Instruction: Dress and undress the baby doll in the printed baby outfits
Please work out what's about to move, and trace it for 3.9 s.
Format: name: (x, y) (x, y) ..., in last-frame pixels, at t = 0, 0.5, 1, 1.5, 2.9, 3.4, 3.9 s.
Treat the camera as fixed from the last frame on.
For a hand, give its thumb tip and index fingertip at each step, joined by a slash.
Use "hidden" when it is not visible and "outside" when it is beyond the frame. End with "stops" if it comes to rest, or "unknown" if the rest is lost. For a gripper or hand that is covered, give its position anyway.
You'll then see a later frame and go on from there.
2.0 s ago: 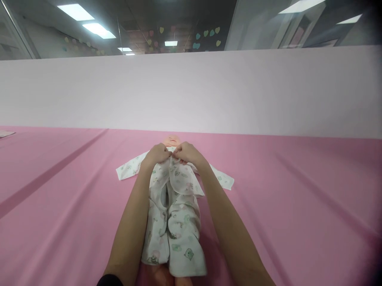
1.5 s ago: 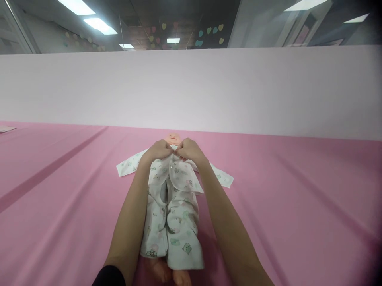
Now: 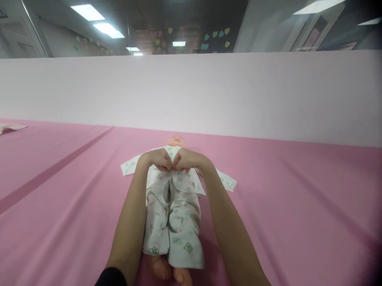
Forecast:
white printed baby shirt: (174, 173) (174, 173) (176, 170) (175, 169) (175, 165) stops
white printed baby pants: (174, 221) (174, 221) (174, 221) (174, 221) (174, 221) (174, 221) (166, 242)
left hand: (171, 170)/(172, 171) (173, 168)/(172, 170) (172, 161)/(171, 163) (170, 161)/(167, 162) (128, 148)/(132, 141) (176, 157)/(170, 154) (157, 177)/(149, 185)
right hand: (178, 170)/(174, 171) (178, 169)/(176, 169) (178, 163)/(180, 163) (182, 165)/(175, 162) (222, 161)/(225, 160) (172, 166)/(176, 160) (185, 181)/(191, 189)

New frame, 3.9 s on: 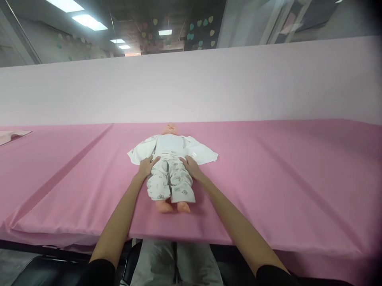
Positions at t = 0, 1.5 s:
white printed baby pants: (170, 176) (172, 207)
left hand: (159, 156)/(154, 163) (173, 216)/(160, 197)
right hand: (180, 156)/(185, 162) (177, 213)/(185, 201)

